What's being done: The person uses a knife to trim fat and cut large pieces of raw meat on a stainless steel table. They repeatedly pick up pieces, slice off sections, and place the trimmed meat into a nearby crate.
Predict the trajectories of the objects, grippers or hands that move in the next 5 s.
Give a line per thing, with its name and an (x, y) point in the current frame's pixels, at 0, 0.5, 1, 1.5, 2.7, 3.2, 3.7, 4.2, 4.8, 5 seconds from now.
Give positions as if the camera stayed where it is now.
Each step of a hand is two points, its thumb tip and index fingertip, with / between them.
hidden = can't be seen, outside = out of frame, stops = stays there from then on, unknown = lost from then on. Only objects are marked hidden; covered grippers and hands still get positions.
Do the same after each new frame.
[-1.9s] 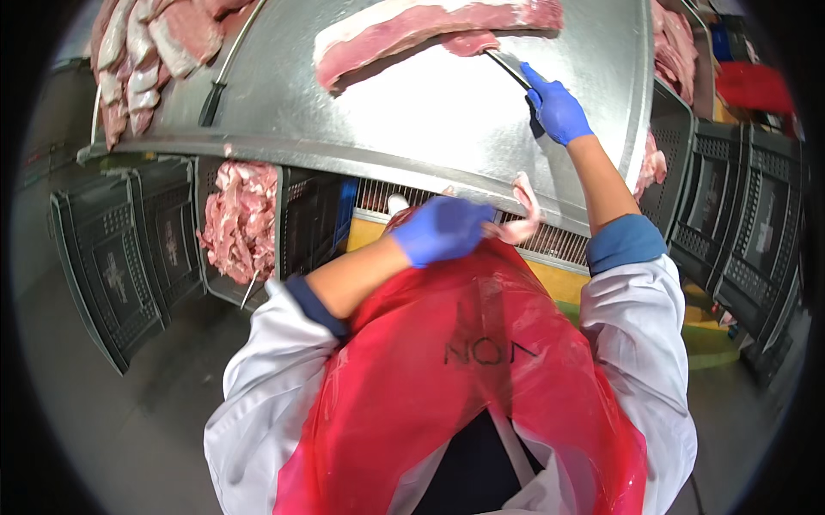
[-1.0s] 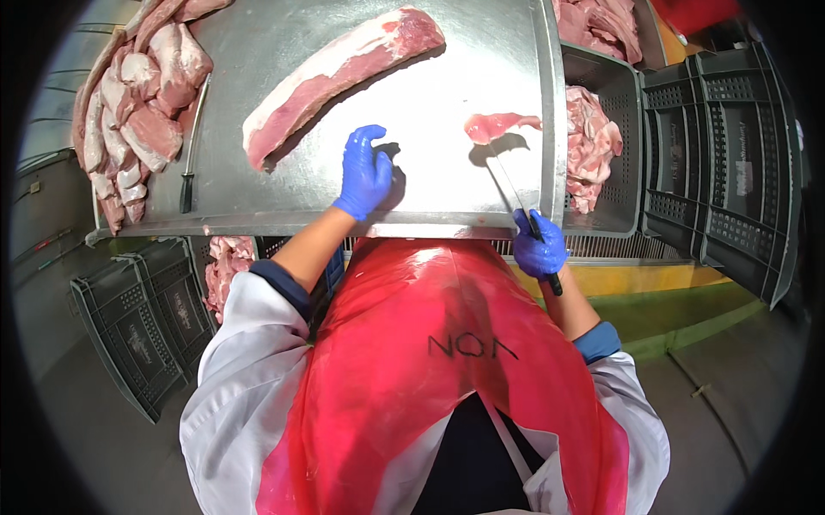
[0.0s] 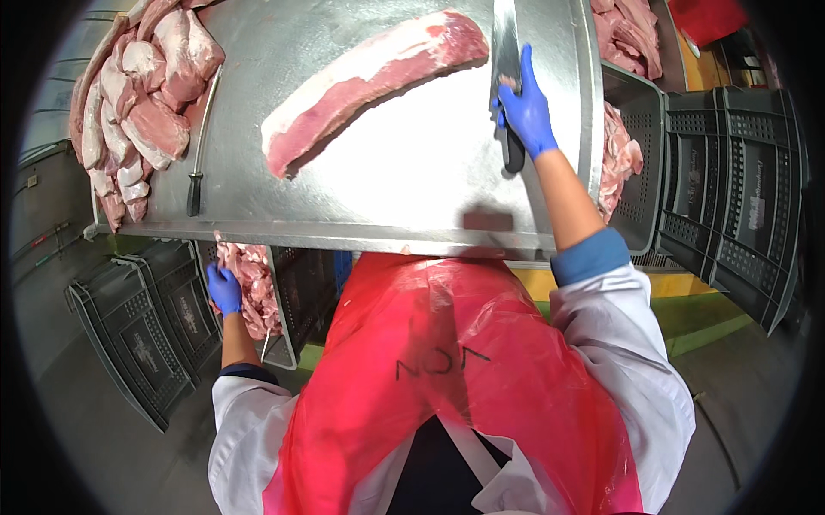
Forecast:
large black-handled knife: (507, 71) (477, 60) (452, 88) (487, 186) (396, 71) (373, 125) (325, 111) (294, 169) (248, 214) (322, 230)
long pork loin with white fat: (365, 77) (385, 73) (378, 82) (382, 82) (373, 70) stops
long pale fat strip: hidden hidden hidden hidden (395, 20) (365, 29) (308, 53) (208, 112) hidden hidden
left hand: (222, 266)/(215, 262) (353, 106)/(340, 68) (367, 99)/(374, 62) (384, 93)/(370, 64) (400, 32)/(396, 37) (382, 7)/(385, 13) outside outside/(218, 3) unknown
right hand: (502, 86)/(525, 50) (476, 83)/(492, 46) (453, 121)/(467, 79) (494, 202)/(507, 155) (405, 91)/(402, 51) (375, 132)/(377, 87) (321, 123)/(326, 80) (291, 165)/(289, 127) (266, 233)/(250, 194) (280, 206)/(267, 161)

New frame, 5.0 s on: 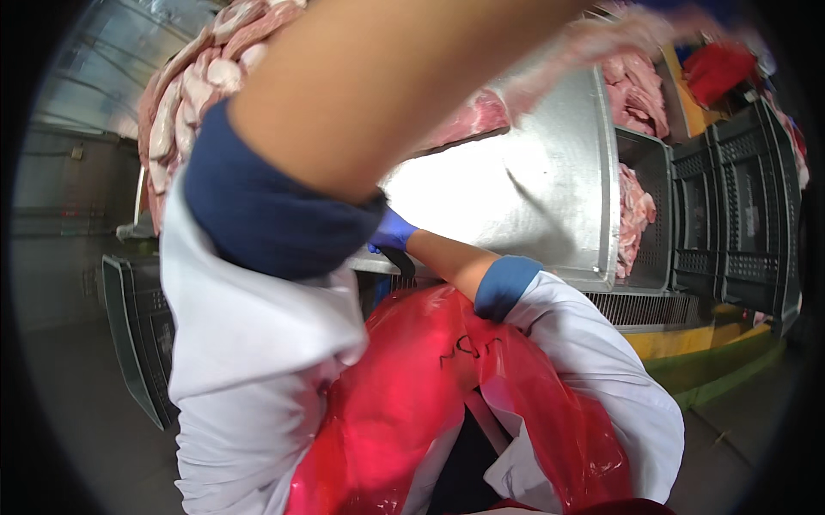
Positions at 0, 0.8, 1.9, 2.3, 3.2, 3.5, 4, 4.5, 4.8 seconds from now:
large black-handled knife: (391, 252) (499, 133) (481, 140) (464, 144) (421, 185) (401, 179) (371, 219) (364, 257) (419, 143)
long pork loin with white fat: (458, 122) (433, 145) (428, 157) stops
long thin fat strip: hidden hidden (471, 124) (467, 113) (438, 118) (411, 120) (340, 130) (550, 157) (657, 192)
right hand: (360, 222)/(354, 184) (499, 152)/(509, 120) (482, 161)/(489, 131) (462, 158)/(469, 130) (423, 199)/(431, 167) (403, 193)/(408, 156) (371, 226)/(372, 193) (342, 219)/(333, 191) (413, 171)/(423, 144)

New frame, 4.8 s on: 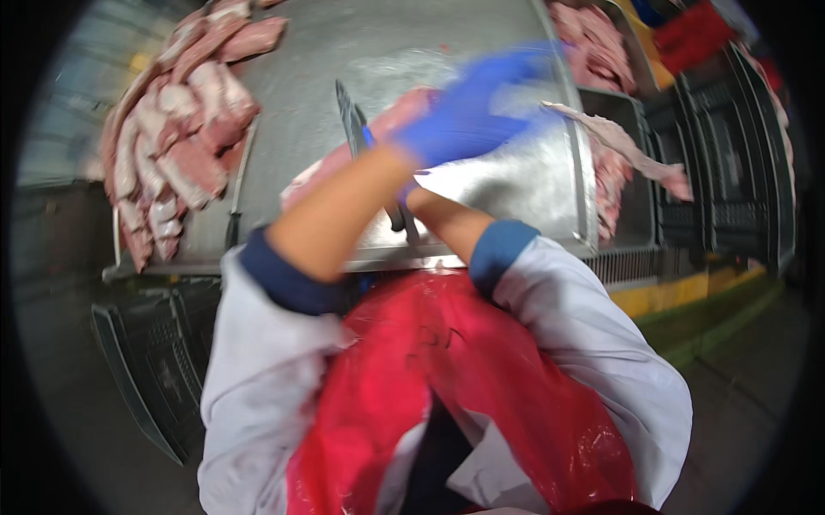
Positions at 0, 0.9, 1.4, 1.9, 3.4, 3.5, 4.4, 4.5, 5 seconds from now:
large black-handled knife: (361, 142) (383, 144) (438, 206) (367, 182) (409, 111) (419, 145) (375, 88) (384, 104) (385, 79)
thin pink meat trimming: hidden hidden hidden hidden hidden hidden (367, 87) (360, 84) (363, 61)
left hand: (525, 114)/(516, 68) (362, 237)/(341, 207) (350, 173)/(336, 171) (345, 167)/(344, 175) (242, 263)/(231, 258) (260, 206)/(250, 197) (360, 72)/(362, 79) (354, 67)/(356, 73) (370, 40)/(366, 49)
right hand: (361, 171)/(365, 141) (386, 152)/(383, 121) (448, 234)/(443, 186) (378, 189)/(365, 163) (414, 118)/(410, 98) (423, 149)/(419, 117) (377, 89)/(377, 70) (381, 100)/(378, 80) (385, 85)/(385, 66)

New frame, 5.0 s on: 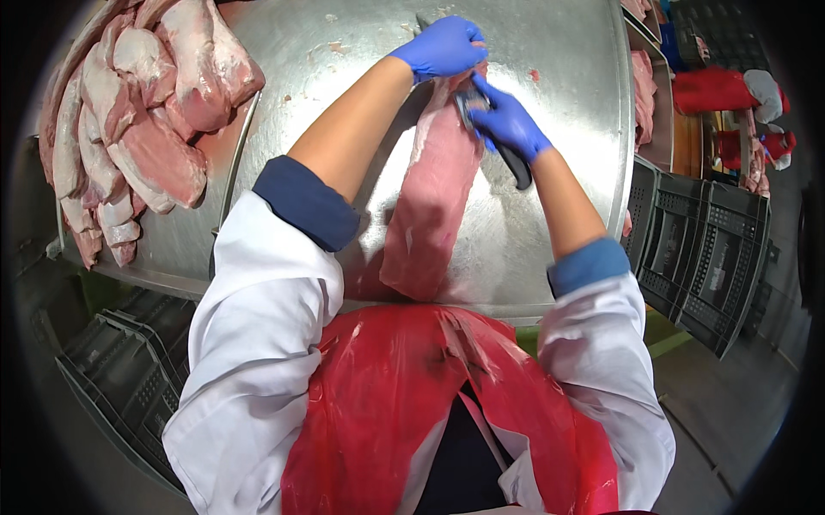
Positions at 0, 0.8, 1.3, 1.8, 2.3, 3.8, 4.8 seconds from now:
large black-handled knife: (472, 106) (436, 205) (448, 135) (504, 248) (589, 261) (537, 200) (531, 206)
long pork loin with white fat: (436, 183) (436, 183) (436, 183) (436, 183) (470, 143) hidden hidden
thin pink meat trimming: (458, 75) (540, 146) (244, 375) hidden hidden hidden hidden
cut half of pork loin: hidden hidden hidden (383, 220) (650, 41) hidden hidden
long fat-covered pork loin: hidden hidden hidden hidden hidden (195, 47) (255, 74)
left hand: (481, 53)/(467, 58) (557, 83)/(542, 89) (287, 361)/(263, 359) (390, 221)/(360, 201) (532, 115)/(491, 64) (223, 76)/(182, 79) (303, 119)/(301, 106)
right hand: (474, 118)/(471, 82) (455, 234)/(431, 193) (460, 157)/(432, 120) (522, 257)/(504, 232) (585, 289)/(596, 256) (532, 223)/(547, 196) (525, 227)/(546, 200)

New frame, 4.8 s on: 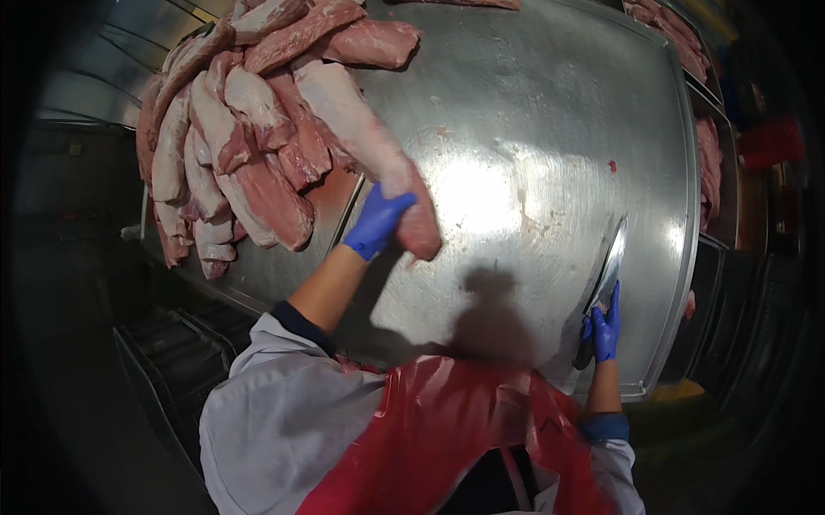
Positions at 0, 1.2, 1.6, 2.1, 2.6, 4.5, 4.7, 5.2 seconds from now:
large black-handled knife: (603, 290) (634, 235) (612, 212) (589, 258) (618, 262) (572, 238) (574, 223) (547, 373)
long fat-covered pork loin: (370, 144) (590, 240) (595, 242) (557, 233) (534, 212) (566, 229) (577, 240) (569, 262)
curled pink meat scrap: hidden hidden hidden (614, 192) (670, 215) stops
left hand: (412, 194)/(409, 180) (599, 164)/(592, 123) (603, 173)/(603, 133) (564, 129)/(550, 96) (537, 102)/(528, 88) (544, 167)/(538, 133) (543, 226)/(546, 189) (554, 221)/(549, 181)
right hand: (595, 309)/(617, 284) (628, 243)/(644, 219) (618, 199)/(623, 171) (590, 291)/(600, 254) (612, 277)/(632, 251) (575, 243)/(582, 210) (577, 233)/(582, 197) (546, 389)/(559, 356)

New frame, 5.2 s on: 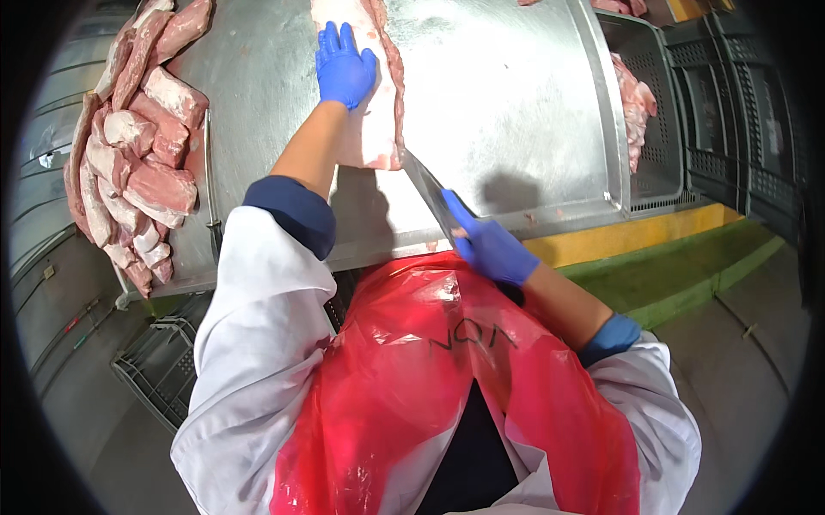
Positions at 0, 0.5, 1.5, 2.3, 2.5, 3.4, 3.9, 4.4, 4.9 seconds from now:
large black-handled knife: (447, 216) (574, 207) (408, 144) (383, 180) (345, 174) (356, 260) (504, 206) (648, 205) (601, 138)
long fat-covered pork loin: (367, 71) (346, 73) (304, 180) stops
curled pink meat scrap: outside outside outside outside outside outside outside outside (408, 134)
long red meat strip: hidden hidden (329, 125) (279, 116) (273, 131) (197, 298) (206, 130) hidden hidden
left hand: (373, 53)/(342, 22) (313, 84)/(337, 66) (310, 117)/(308, 118) (276, 123)/(277, 109) (266, 134)/(265, 116) (101, 255)/(107, 222) unknown
right hand: (458, 237)/(451, 189) (573, 243)/(590, 196) (405, 146)/(371, 114) (381, 182)/(342, 157) (347, 183)/(320, 160) (380, 272)/(337, 237) (516, 221)/(490, 168) (639, 249)/(658, 210) (605, 182)/(614, 132)

